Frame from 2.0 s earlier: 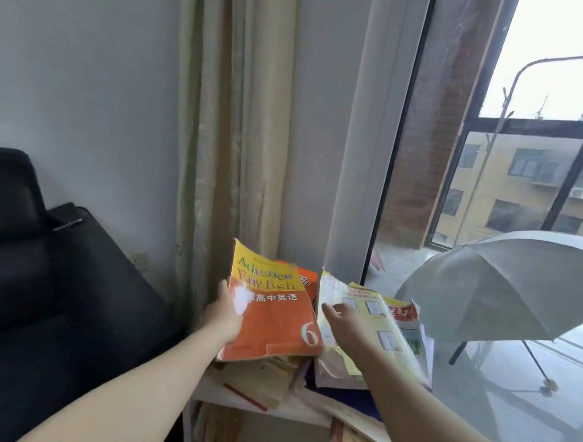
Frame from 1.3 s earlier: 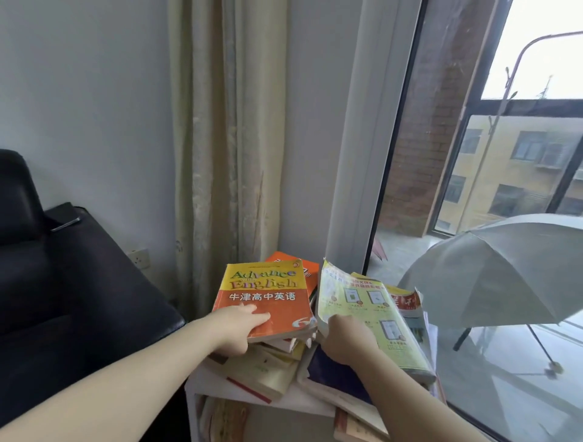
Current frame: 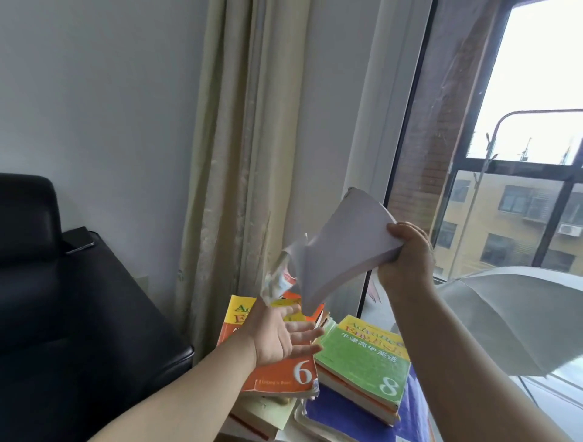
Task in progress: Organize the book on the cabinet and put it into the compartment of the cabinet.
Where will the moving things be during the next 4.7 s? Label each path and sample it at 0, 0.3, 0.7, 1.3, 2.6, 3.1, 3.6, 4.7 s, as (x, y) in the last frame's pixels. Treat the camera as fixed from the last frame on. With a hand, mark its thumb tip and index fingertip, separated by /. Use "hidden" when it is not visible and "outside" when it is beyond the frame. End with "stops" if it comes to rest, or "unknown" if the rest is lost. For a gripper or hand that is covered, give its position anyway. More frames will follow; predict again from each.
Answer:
orange and yellow English textbook 6: (271, 351) (271, 351) (271, 351) hidden hidden (342, 289) (350, 269) hidden
white magazine with red title and illustrated cover: (339, 246) (284, 277) (256, 329) (255, 329) (262, 352) (294, 331) (327, 342) (322, 403)
left hand: (285, 282)/(305, 304) (254, 266)/(261, 271) (250, 326)/(251, 317) (288, 390)/(286, 345) (238, 368)/(236, 369) (264, 350)/(255, 330) (306, 341)/(301, 313) (295, 370)/(294, 348)
right hand: (383, 232)/(399, 229) (327, 276)/(330, 271) (297, 361)/(288, 351) (280, 313)/(285, 342) (301, 369)/(300, 378) (318, 358)/(327, 357) (346, 367)/(358, 343) (354, 377)/(361, 366)

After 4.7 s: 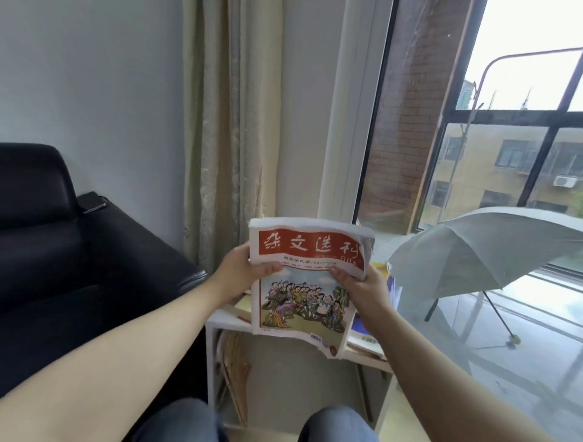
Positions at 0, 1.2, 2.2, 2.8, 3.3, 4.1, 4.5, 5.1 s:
white magazine with red title and illustrated cover: (305, 284) (277, 407) (274, 396) (272, 397) (274, 373) (261, 371) stops
left hand: (284, 263)/(283, 249) (244, 410)/(245, 392) (252, 390)/(247, 382) (251, 370)/(247, 376) (248, 359)/(248, 366) (244, 367)/(243, 375) (247, 365)/(240, 376) (238, 371)/(231, 361)
right hand: (329, 267)/(334, 260) (300, 393)/(304, 390) (299, 372)/(298, 360) (302, 377)/(318, 366) (264, 381)/(265, 406) (242, 382)/(242, 393) (247, 384)/(245, 392) (268, 389)/(265, 392)

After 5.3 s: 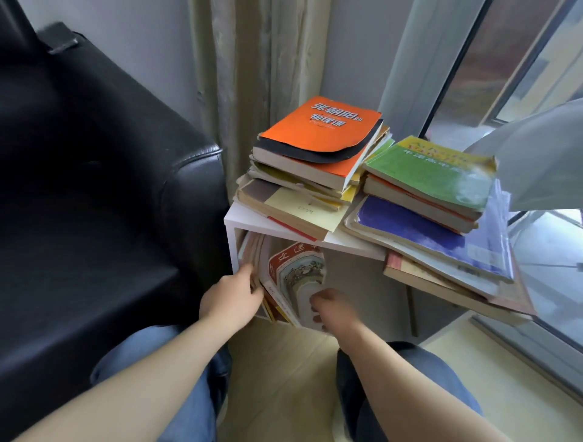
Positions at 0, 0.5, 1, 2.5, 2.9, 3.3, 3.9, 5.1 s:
bright orange physics book: (321, 132) (321, 132) (321, 132) (327, 129) (329, 125) (328, 129) (343, 146) (380, 136)
green and yellow English textbook 8: (433, 173) (433, 173) (433, 173) (439, 164) (457, 160) (463, 172) (455, 184) (520, 165)
left hand: (262, 279)/(256, 267) (308, 209)/(311, 206) (343, 197)/(340, 137) (339, 178)/(335, 149) (341, 158)/(328, 146) (346, 149)/(328, 136) (378, 185)/(364, 141) (364, 170)/(353, 161)
right hand: (311, 296)/(308, 298) (344, 233)/(336, 233) (412, 200)/(420, 176) (412, 183)/(428, 181) (462, 187)/(450, 180) (462, 225)/(466, 228) (438, 216)/(439, 215) (431, 175)/(418, 198)

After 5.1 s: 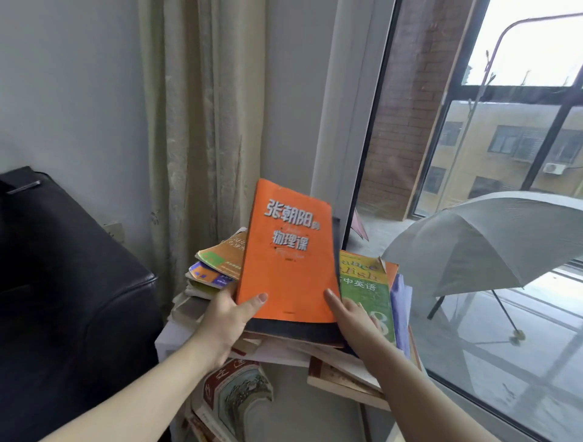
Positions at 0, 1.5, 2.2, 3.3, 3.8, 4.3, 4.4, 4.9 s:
bright orange physics book: (290, 257) (327, 260) (325, 261) (336, 279) (335, 280) (334, 287) (337, 287) (312, 297)
green and yellow English textbook 8: (357, 296) (357, 296) (357, 296) (357, 296) (357, 296) (418, 267) (426, 270) hidden
left hand: (271, 290)/(265, 282) (308, 213)/(282, 180) (307, 297)/(291, 276) (318, 288)/(289, 283) (316, 290)/(290, 290) (304, 274)/(293, 297) (305, 276)/(289, 292) (260, 320)/(251, 305)
right hand: (327, 288)/(326, 305) (351, 238)/(356, 232) (335, 294)/(343, 278) (361, 286)/(381, 298) (359, 290)/(381, 302) (355, 299)/(375, 314) (358, 305)/(373, 319) (327, 368)/(348, 330)

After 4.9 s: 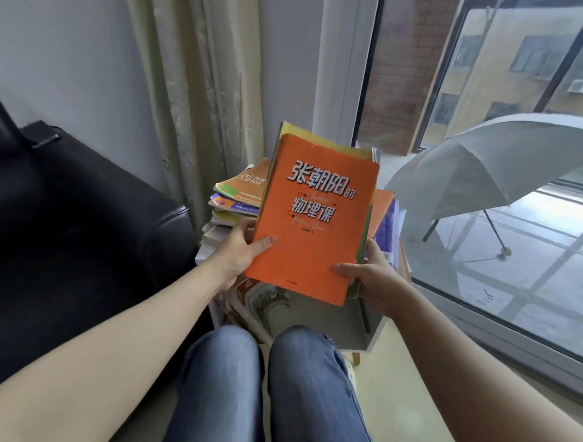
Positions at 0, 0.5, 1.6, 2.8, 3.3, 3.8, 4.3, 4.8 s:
bright orange physics book: (314, 219) (265, 295) (274, 336) (288, 309) (270, 314) stops
green and yellow English textbook 8: (332, 146) (274, 233) (265, 278) (255, 286) (246, 304) (242, 302) (242, 299) (248, 293)
left hand: (274, 238)/(266, 227) (248, 351)/(246, 306) (234, 345)/(236, 317) (274, 289)/(267, 288) (258, 311)/(257, 320) (246, 323)/(241, 326) (240, 347)/(243, 327) (256, 326)/(261, 307)
right hand: (327, 269)/(344, 242) (293, 357)/(296, 312) (288, 339)/(292, 315) (297, 324)/(286, 346) (266, 323)/(266, 324) (263, 326)/(268, 327) (279, 330)/(279, 332) (286, 314)/(283, 321)

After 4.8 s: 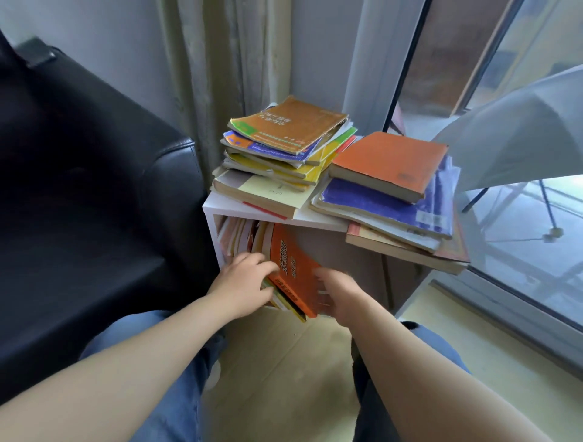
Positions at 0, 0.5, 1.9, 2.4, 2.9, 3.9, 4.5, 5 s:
bright orange physics book: (291, 269) (316, 261) stops
green and yellow English textbook 8: (267, 246) (277, 267) stops
thick orange poetry book with black calligraphy: (390, 162) (390, 162) (392, 160) (407, 139) (409, 71) (401, 158) (407, 160) (406, 159)
left hand: (275, 280)/(282, 260) (302, 217)/(307, 201) (315, 157)/(304, 143) (312, 163)/(303, 146) (369, 72)/(381, 120) (340, 145)/(349, 130) (312, 154)/(292, 138) (294, 148)/(286, 145)
right hand: (310, 271)/(305, 278) (347, 205)/(343, 208) (356, 217)/(377, 190) (386, 145)/(398, 140) (473, 32)/(463, 40) (428, 173)/(424, 156) (360, 169)/(364, 165) (359, 169)/(364, 165)

